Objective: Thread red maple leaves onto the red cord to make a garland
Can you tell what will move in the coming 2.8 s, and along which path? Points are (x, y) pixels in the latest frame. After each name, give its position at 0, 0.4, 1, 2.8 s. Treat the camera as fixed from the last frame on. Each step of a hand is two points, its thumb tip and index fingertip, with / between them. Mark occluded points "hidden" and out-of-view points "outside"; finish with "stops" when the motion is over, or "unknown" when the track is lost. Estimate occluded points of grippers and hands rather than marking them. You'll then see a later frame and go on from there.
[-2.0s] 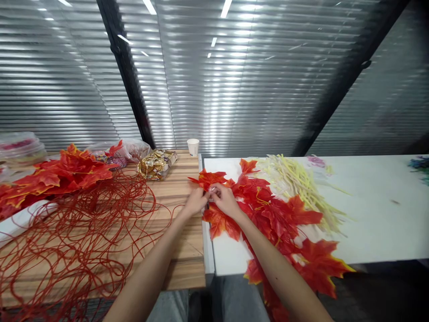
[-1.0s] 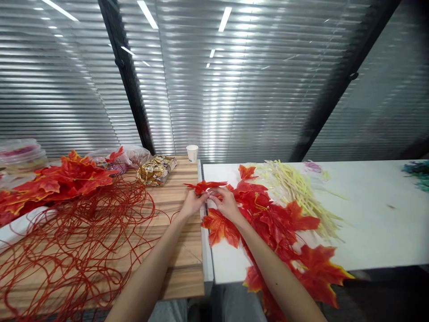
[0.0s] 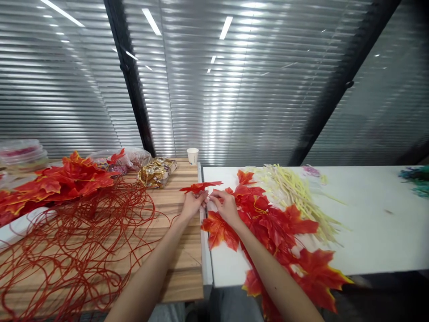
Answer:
red maple leaf sprig: (202, 187) (207, 192) (206, 197) (210, 198)
left hand: (210, 191)/(208, 199) (211, 193)/(209, 199) (204, 198)/(206, 201) (202, 201)/(211, 195)

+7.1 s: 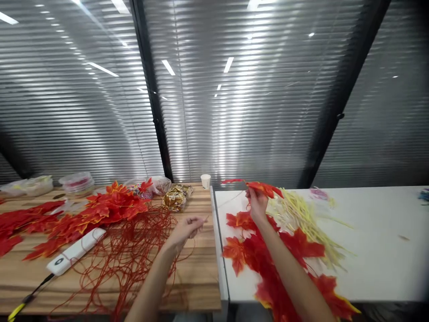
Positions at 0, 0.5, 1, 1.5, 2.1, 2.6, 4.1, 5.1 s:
red cord: (134, 250) (151, 240) (162, 250) (160, 253) (158, 257) (152, 250) (154, 245) (163, 244)
red maple leaf sprig: (258, 187) (262, 157) (257, 158) (257, 186) (256, 228) stops
left hand: (206, 219)/(206, 224) (201, 139)/(198, 144) (207, 159)/(210, 162) (228, 229)/(224, 240) (250, 240)/(246, 250) (207, 242)/(209, 243) (148, 214)/(150, 216) (174, 251)/(182, 249)
right hand: (250, 188)/(249, 192) (255, 157)/(255, 158) (254, 161)/(253, 162) unknown

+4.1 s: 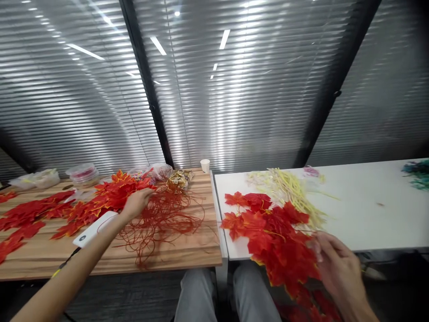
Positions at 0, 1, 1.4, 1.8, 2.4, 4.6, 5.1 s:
left hand: (154, 196)/(156, 198) (180, 224)/(187, 222) (139, 211)/(147, 212) (133, 203)/(137, 203) (160, 247)/(171, 245) (163, 212)/(168, 202) (185, 231)/(189, 218)
right hand: (308, 237)/(305, 235) (344, 233)/(344, 233) (326, 221)/(328, 222) (333, 236)/(332, 235) (333, 260)/(332, 258) unknown

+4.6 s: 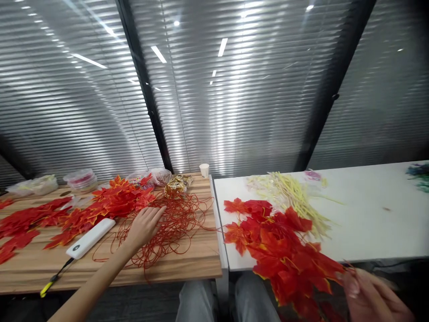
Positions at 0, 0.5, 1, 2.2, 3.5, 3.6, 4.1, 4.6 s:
red cord: hidden (159, 229) (156, 225) (158, 234) (157, 232) (155, 231) (162, 239) (156, 236)
red maple leaf sprig: hidden hidden hidden hidden (141, 196) (139, 193) (148, 194) (207, 249)
left hand: (161, 218)/(166, 208) (184, 238)/(188, 224) (171, 232)/(174, 225) unknown

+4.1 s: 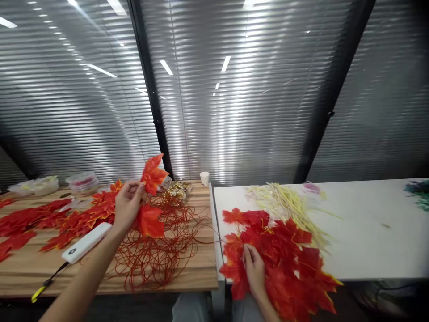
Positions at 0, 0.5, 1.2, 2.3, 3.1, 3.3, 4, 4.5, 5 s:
red cord: (160, 246) (156, 241) (154, 242) (154, 241) (161, 238) (160, 239) (151, 244) stops
red maple leaf sprig: (150, 199) (205, 258) (205, 262) (207, 257) (218, 263) (218, 265) (212, 266) stops
left hand: (146, 186)/(143, 187) (201, 239)/(199, 240) (208, 244)/(210, 245) (212, 243)/(212, 247) (217, 243)/(219, 243) (221, 245)/(222, 248) (217, 252)/(215, 249) (219, 257)/(219, 254) (216, 254)/(216, 250)
right hand: (246, 248)/(242, 249) (242, 240)/(238, 241) (232, 251)/(225, 252) (229, 251)/(221, 254) (230, 251)/(225, 253) (232, 252)/(226, 255) (231, 259)/(225, 261) stops

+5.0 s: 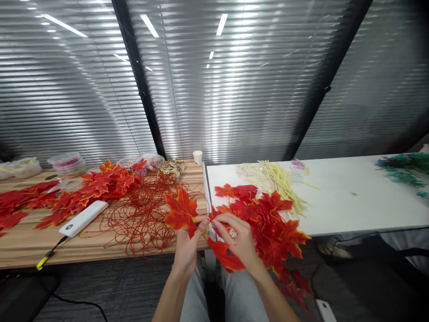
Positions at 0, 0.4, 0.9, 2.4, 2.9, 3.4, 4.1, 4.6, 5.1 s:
left hand: (207, 221)/(207, 218) (209, 224)/(208, 220) (210, 225)/(209, 221) (212, 230)/(212, 227) stops
right hand: (218, 224)/(212, 224) (218, 223)/(213, 225) (219, 225)/(214, 227) (220, 230)/(216, 232) stops

